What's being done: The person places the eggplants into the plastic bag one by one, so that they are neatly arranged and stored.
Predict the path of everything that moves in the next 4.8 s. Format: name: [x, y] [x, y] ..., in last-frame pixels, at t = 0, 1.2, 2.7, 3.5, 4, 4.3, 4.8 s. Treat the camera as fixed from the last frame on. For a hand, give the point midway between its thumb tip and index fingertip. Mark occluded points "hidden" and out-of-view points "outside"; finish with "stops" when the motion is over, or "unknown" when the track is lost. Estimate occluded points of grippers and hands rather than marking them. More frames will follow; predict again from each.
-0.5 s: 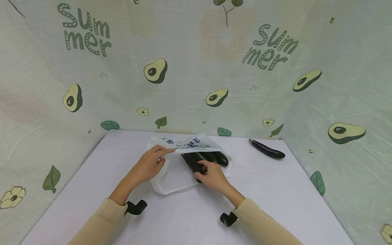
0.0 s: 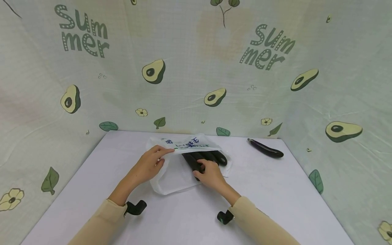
right hand: [196, 168] [192, 165] [274, 151] [274, 152] [275, 155] [273, 157] [266, 156]

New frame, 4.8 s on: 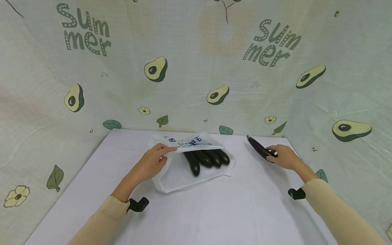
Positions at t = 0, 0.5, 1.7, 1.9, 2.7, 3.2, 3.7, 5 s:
dark purple eggplant: [262, 151] [256, 154] [234, 167] [229, 169] [207, 170] [195, 168] [187, 165] [178, 163]
right hand: [270, 155] [264, 160] [243, 174] [239, 176] [214, 178] [200, 175] [190, 170] [181, 167]

